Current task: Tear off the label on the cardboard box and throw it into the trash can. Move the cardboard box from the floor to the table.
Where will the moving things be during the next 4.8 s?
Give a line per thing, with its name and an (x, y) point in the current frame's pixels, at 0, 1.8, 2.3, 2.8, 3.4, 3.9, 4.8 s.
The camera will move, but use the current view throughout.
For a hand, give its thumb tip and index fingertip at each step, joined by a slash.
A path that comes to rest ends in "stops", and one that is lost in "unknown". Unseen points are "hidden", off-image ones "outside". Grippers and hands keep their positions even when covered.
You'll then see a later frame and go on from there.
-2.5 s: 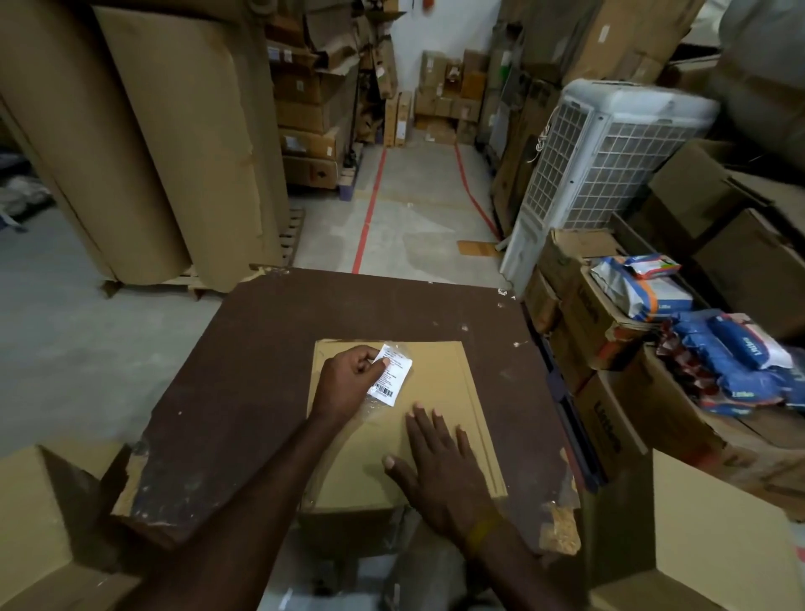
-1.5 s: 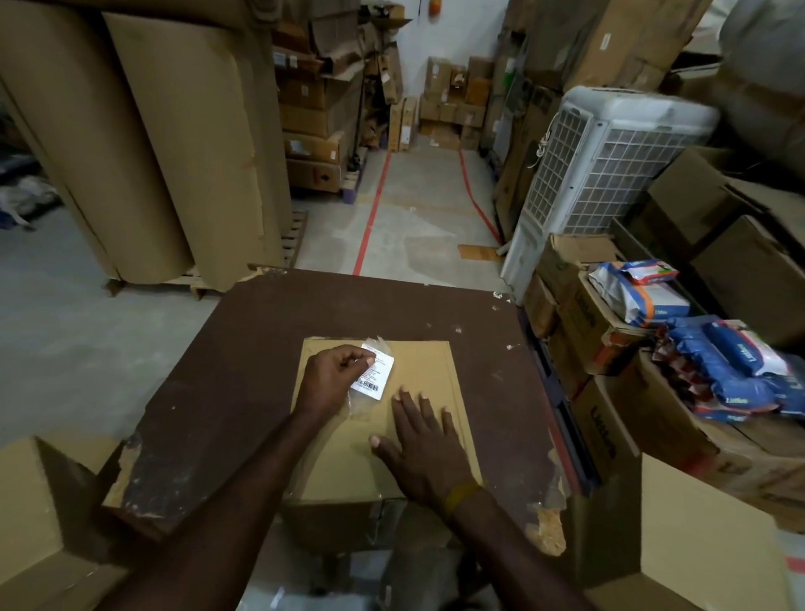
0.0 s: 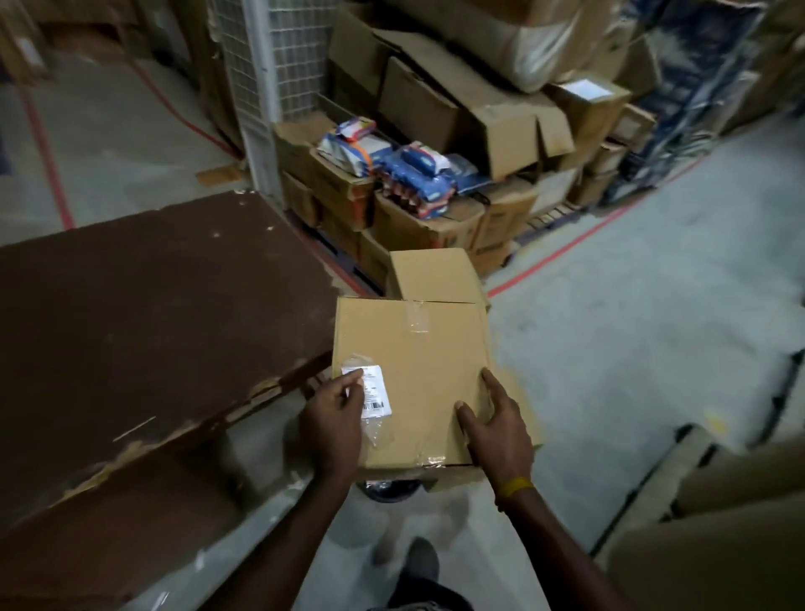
taped brown cardboard box: (413, 382) (488, 372) stops
white barcode label with tape: (369, 391) (397, 450) (378, 455) hidden hidden hidden hidden
left hand: (355, 386)/(359, 374) (403, 468)/(398, 464) (387, 479)/(379, 480) (274, 597)/(263, 593) outside outside outside
right hand: (462, 401)/(489, 368) (404, 462)/(401, 465) (389, 475)/(388, 484) (284, 575)/(284, 577) outside outside (32, 591)/(63, 534)

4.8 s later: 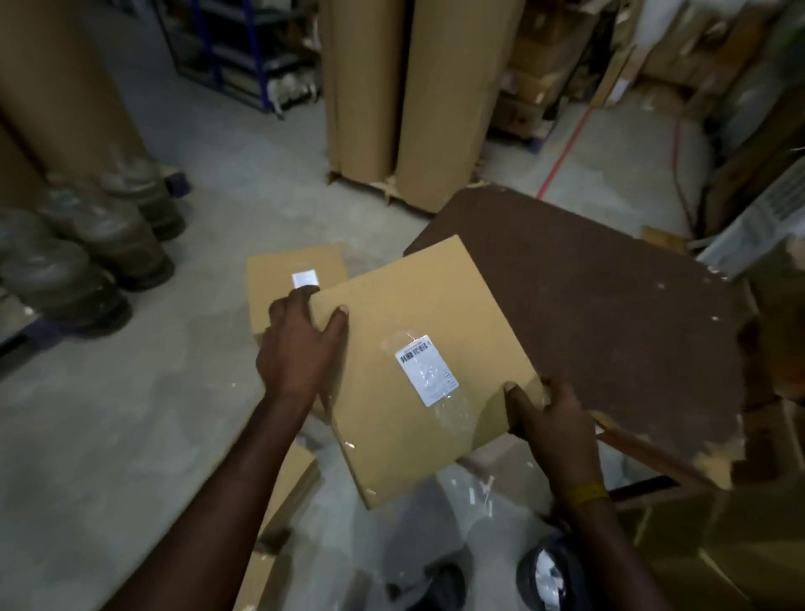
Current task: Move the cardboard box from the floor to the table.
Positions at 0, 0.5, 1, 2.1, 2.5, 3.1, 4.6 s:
brown cardboard box: (421, 368) (596, 313) (587, 277) (588, 274) (584, 272) stops
left hand: (339, 304)/(314, 286) (527, 248)/(503, 232) (540, 268)/(506, 252) (577, 251)/(577, 233) (586, 236)/(592, 223) stops
right hand: (509, 386)/(528, 376) (654, 343)/(668, 348) (644, 279)/(671, 277) (627, 256)/(638, 253) (612, 247)/(609, 243) stops

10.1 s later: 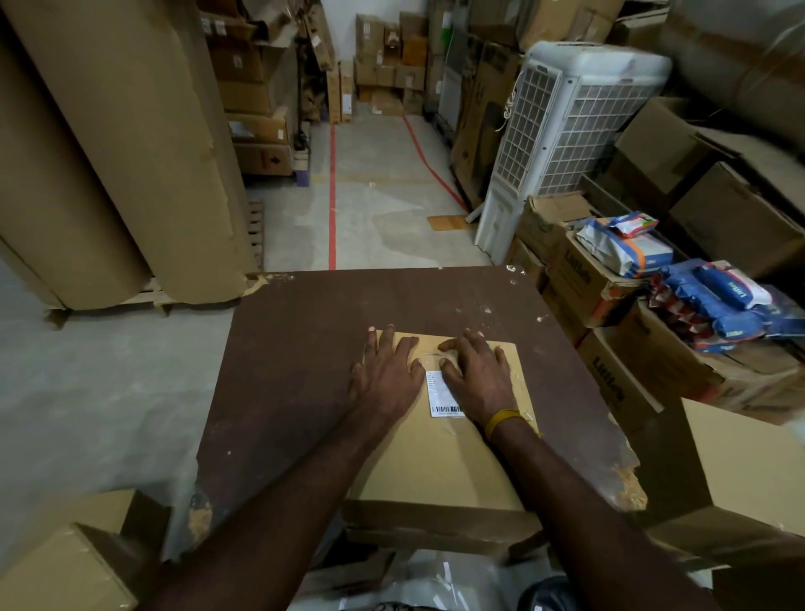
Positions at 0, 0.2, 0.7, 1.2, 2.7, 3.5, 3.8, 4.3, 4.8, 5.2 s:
brown cardboard box: (441, 428) (443, 428) (442, 429) (441, 430) (441, 430) (447, 442) (445, 443) (446, 444) (447, 439) (451, 438)
white barcode label with tape: (443, 394) (443, 394) (443, 394) (443, 394) (446, 391) (456, 398) (426, 356) (422, 354) (416, 350) (414, 349)
left hand: (419, 360)/(412, 333) (419, 360)/(412, 333) (417, 361)/(411, 334) (418, 360)/(412, 333) (417, 358)/(416, 340) (451, 399)/(438, 405) (416, 357)/(420, 356) (412, 351)/(410, 343) (401, 347)/(400, 339) (403, 346)/(401, 338)
right hand: (446, 361)/(444, 349) (447, 360)/(450, 354) (439, 367)/(439, 346) (442, 361)/(444, 348) (457, 365)/(462, 353) (490, 345)/(473, 334) (468, 366)/(460, 353) (434, 448)/(438, 403) (420, 462)/(431, 414) (419, 439)/(436, 393)

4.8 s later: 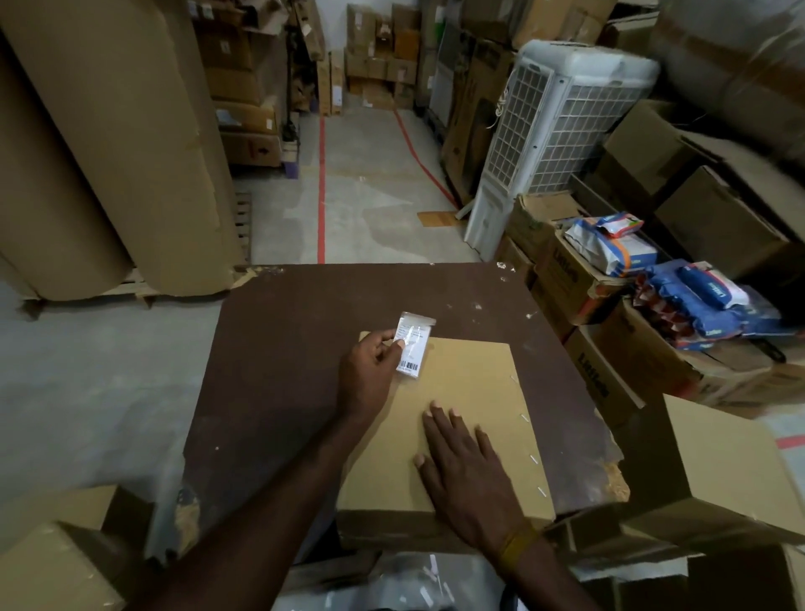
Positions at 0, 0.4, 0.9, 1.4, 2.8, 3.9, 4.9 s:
left hand: (396, 342)/(395, 334) (399, 341)/(396, 333) (400, 342)/(398, 336) (398, 340)/(396, 336) (403, 345)/(403, 337) (399, 345)/(398, 336) (400, 352)/(408, 344)
right hand: (416, 457)/(426, 409) (415, 433)/(431, 389) (419, 425)/(434, 387) (424, 425)/(436, 386) (423, 395)/(435, 360) (421, 413)/(435, 378) (422, 406)/(434, 369)

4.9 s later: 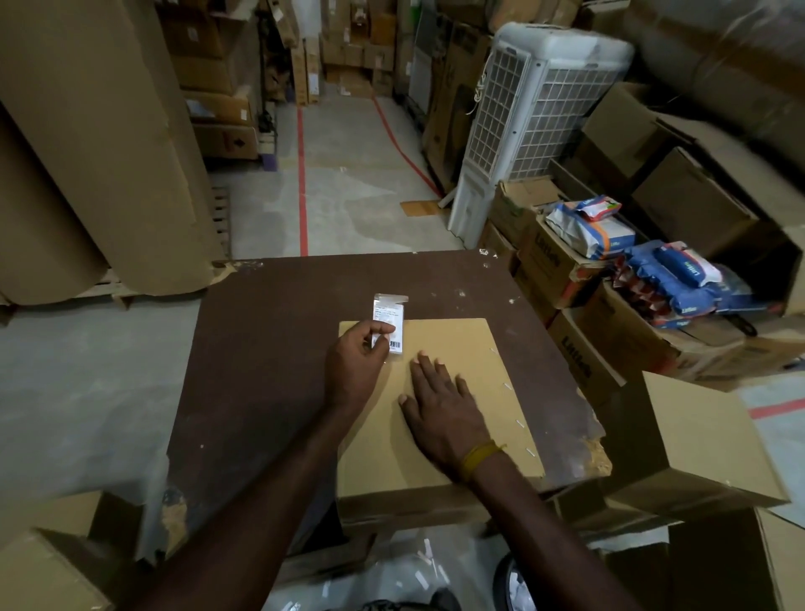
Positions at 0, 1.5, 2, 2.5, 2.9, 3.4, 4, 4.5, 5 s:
right hand: (404, 393)/(416, 356) (403, 389)/(421, 351) (407, 386)/(423, 348) (407, 407)/(424, 366) (414, 438)/(423, 388) (411, 426)/(423, 380) (412, 433)/(418, 384) (411, 408)/(412, 366) (430, 348)/(448, 324)

